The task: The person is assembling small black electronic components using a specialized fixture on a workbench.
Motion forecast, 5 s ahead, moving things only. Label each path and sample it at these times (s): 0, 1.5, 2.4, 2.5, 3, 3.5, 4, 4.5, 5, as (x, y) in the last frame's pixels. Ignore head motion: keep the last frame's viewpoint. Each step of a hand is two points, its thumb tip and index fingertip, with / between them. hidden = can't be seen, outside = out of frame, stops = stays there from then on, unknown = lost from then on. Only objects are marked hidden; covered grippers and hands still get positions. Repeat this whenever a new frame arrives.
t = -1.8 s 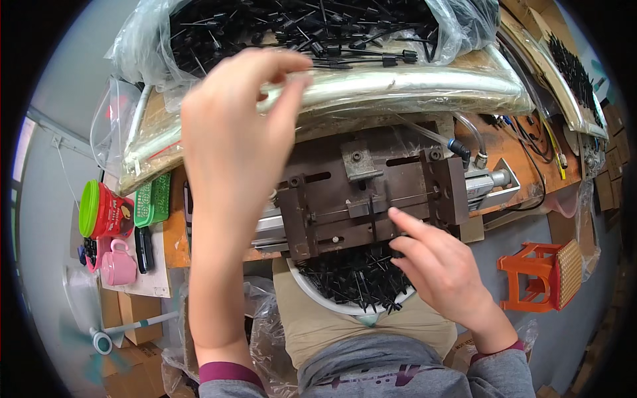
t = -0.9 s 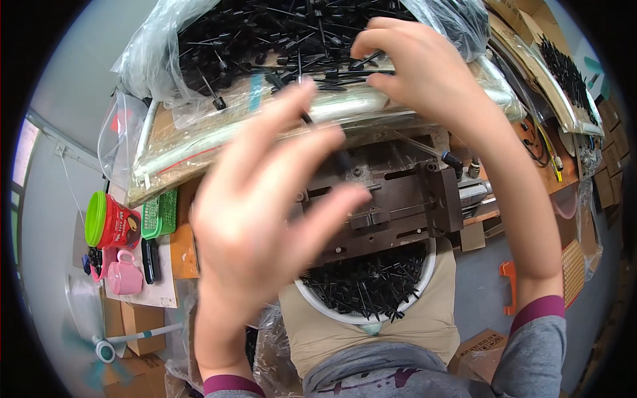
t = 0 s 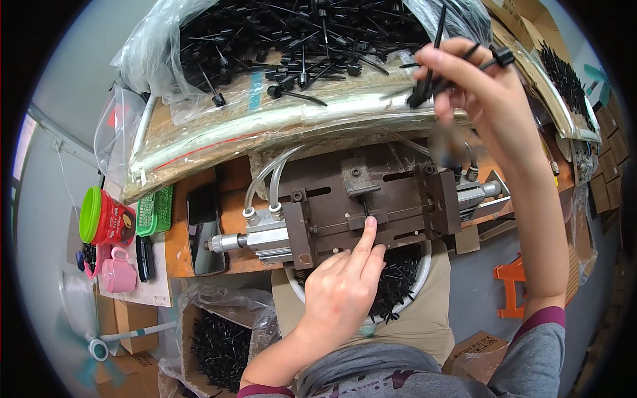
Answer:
bunch of black plastic stems: (448, 72) (464, 238) (469, 224) (478, 234) (428, 203) (457, 219) (370, 227) (367, 209) hidden
black plastic stem with cap: hidden hidden hidden hidden (404, 292) (367, 210) hidden hidden hidden
black plastic stem with cap: (295, 96) (295, 96) (295, 96) (295, 96) (295, 96) (295, 96) (300, 96) (259, 80) (351, 206)
left hand: (377, 268)/(376, 251) (375, 270)/(374, 251) (384, 270)/(378, 256) (383, 265)/(377, 250) (403, 322)/(404, 292) (377, 270)/(376, 251) (271, 108)/(281, 89) (263, 103)/(255, 92) (365, 285)/(363, 263)
right hand: (432, 63)/(432, 69) (442, 230)/(443, 224) (444, 229)/(443, 210) (447, 240)/(452, 214) (408, 250)/(407, 225) (444, 231)/(450, 186) (398, 274)/(397, 257) (385, 267)/(385, 260) (313, 67)/(292, 62)

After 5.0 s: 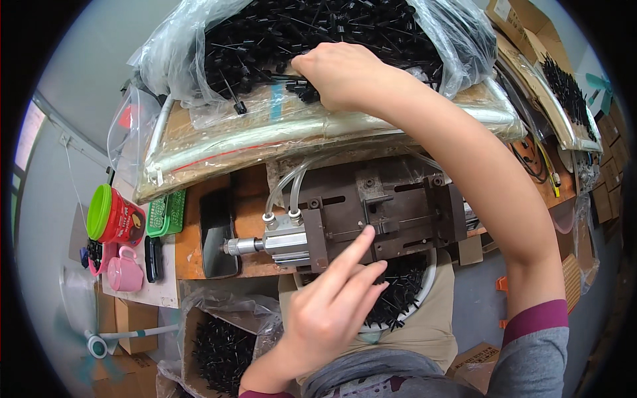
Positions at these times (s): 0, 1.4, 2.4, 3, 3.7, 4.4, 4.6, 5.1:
bunch of black plastic stems: (304, 89) (448, 177) (451, 247) (458, 251) (444, 269) (479, 239) (467, 238) (440, 233)
black plastic stem with cap: hidden hidden (433, 279) (380, 224) (381, 237) hidden hidden hidden
black plastic stem with cap: hidden hidden hidden hidden (394, 251) (383, 236) (383, 236) hidden
black plastic stem with cap: hidden hidden hidden hidden hidden hidden (399, 258) (380, 219)
left hand: (377, 289)/(377, 267) (393, 283)/(394, 252) (418, 322)/(423, 288) (385, 283)/(387, 264) (401, 297)/(399, 271) (416, 308)/(416, 277) (402, 299)/(401, 278) (385, 277)/(386, 258)
right hand: (331, 81)/(311, 75) (438, 185)/(424, 191) (432, 248)/(431, 229) (440, 241)/(445, 227) (423, 272)/(416, 247) (434, 266)/(428, 245) (418, 256)/(430, 228) (429, 271)/(437, 249)

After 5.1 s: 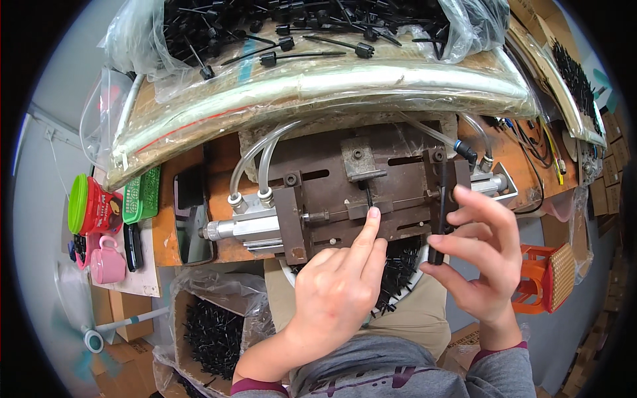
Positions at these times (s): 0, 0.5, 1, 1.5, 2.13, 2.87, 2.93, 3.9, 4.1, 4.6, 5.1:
bunch of black plastic stems: (440, 219) (366, 198) (370, 198) hidden hidden hidden hidden hidden hidden hidden hidden
black plastic stem with cap: (297, 56) (293, 57) (320, 113) (326, 202) (375, 205) (371, 191) (370, 192) (367, 195) (367, 191) hidden hidden
bunch of black plastic stems: hidden hidden hidden hidden (322, 20) (315, 1) outside (371, 37) (385, 23) (436, 54) (473, 154)
left hand: (375, 265)/(375, 244) (277, 66)/(277, 49) (331, 156)/(319, 123) (334, 275)/(336, 243) (372, 287)/(377, 267) (378, 260)/(377, 243) (376, 262)/(376, 244) (385, 257)/(375, 245) (385, 256)/(377, 244) (383, 256)/(360, 209) (373, 280)/(369, 262)
right hand: (425, 262)/(436, 239) (389, 260)/(389, 255) (386, 260)/(385, 255) (355, 149)/(371, 107) (341, 36)/(335, 2) (348, 10)/(347, 3) (357, 2)/(355, 1) (390, 53)/(385, 40) (390, 41)/(387, 26) (442, 39)/(414, 49) (462, 158)/(452, 141)

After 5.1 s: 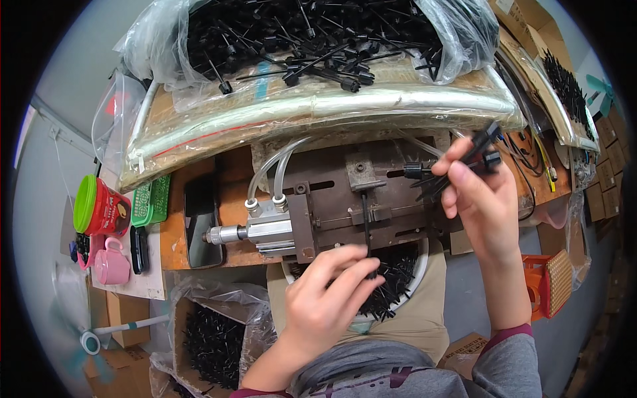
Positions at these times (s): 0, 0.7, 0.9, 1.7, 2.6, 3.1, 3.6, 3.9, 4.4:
bunch of black plastic stems: (463, 164) (416, 248) (425, 240) (427, 237) (437, 218) (476, 203) (414, 220) (383, 220) (373, 206)
black plastic stem with cap: hidden hidden (389, 230) (375, 222) hidden hidden hidden hidden hidden
black plastic stem with cap: hidden hidden hidden (406, 267) (380, 226) hidden hidden hidden hidden
black plastic stem with cap: hidden hidden hidden hidden (390, 278) (371, 206) (369, 201) hidden hidden
left hand: (375, 281)/(373, 262) (398, 293)/(402, 267) (385, 288)/(394, 264) (400, 297)/(400, 269) (381, 304)/(375, 263) (371, 267)/(374, 251) (372, 262)/(375, 245) (375, 316)/(379, 300) (344, 285)/(340, 278)
right hand: (453, 168)/(445, 154) (414, 264)/(408, 243) (418, 256)/(414, 232) (419, 259)/(417, 236) (435, 207)/(418, 207) (540, 230)/(472, 162) (411, 263)/(420, 237) (389, 271)/(394, 254) (384, 262)/(385, 249)

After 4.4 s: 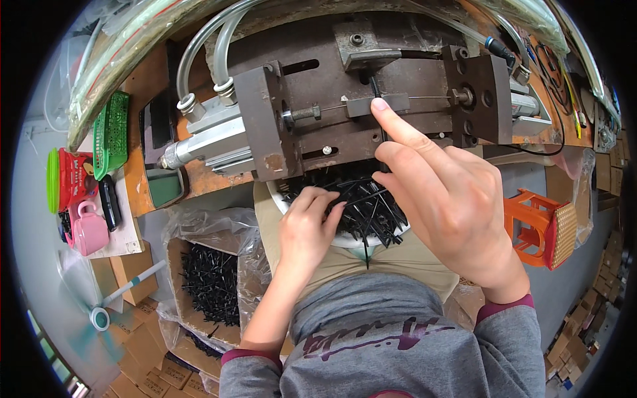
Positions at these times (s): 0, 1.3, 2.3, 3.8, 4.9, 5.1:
black plastic stem with cap: hidden hidden hidden outside (373, 96) (375, 97)
black plastic stem with cap: hidden hidden hidden outside (471, 10) (447, 85)
left hand: (341, 205)/(335, 196) (353, 278)/(360, 273) (360, 211)/(344, 159) outside (384, 183)/(384, 155) (388, 165)/(388, 132)
right hand: (394, 178)/(398, 159) (387, 238)/(381, 232) (373, 201)/(380, 152) outside (471, 94)/(483, 37) (445, 160)/(455, 126)

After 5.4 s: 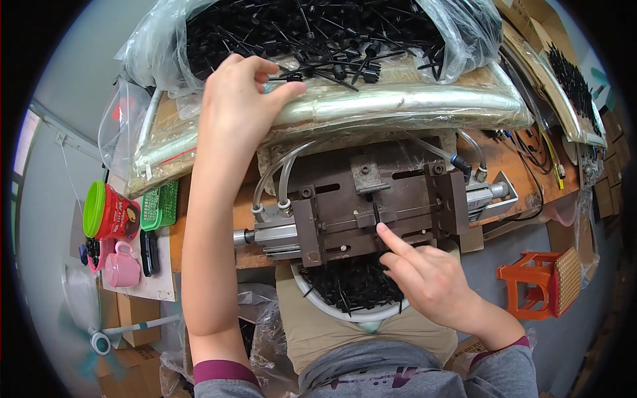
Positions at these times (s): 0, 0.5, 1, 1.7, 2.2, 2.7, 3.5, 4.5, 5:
black plastic stem with cap: (281, 79) (328, 138) (376, 204) hidden hidden hidden hidden hidden hidden
bunch of black plastic stems: hidden hidden (362, 70) (405, 214) (464, 210) (427, 265) (495, 227) hidden hidden
black plastic stem with cap: hidden hidden hidden (397, 180) (378, 213) (382, 223) hidden hidden hidden
bunch of black plastic stems: hidden hidden hidden (349, 79) (349, 79) (349, 79) (349, 79) (349, 79) (364, 71)
left hand: (294, 86)/(272, 72) (336, 186)/(332, 155) (384, 267)/(383, 252) (386, 237)/(390, 201) (379, 271)/(384, 251) (398, 297)/(390, 265) (378, 280)/(384, 261) (387, 274)/(383, 256) (385, 265)/(384, 250)
right hand: (400, 272)/(395, 258) (401, 182)/(399, 164) (376, 73)/(357, 57) (412, 239)/(393, 223) (446, 223)/(438, 212) (427, 256)/(421, 241) (462, 228)/(476, 182) (334, 93)/(354, 58) (362, 79)/(369, 64)

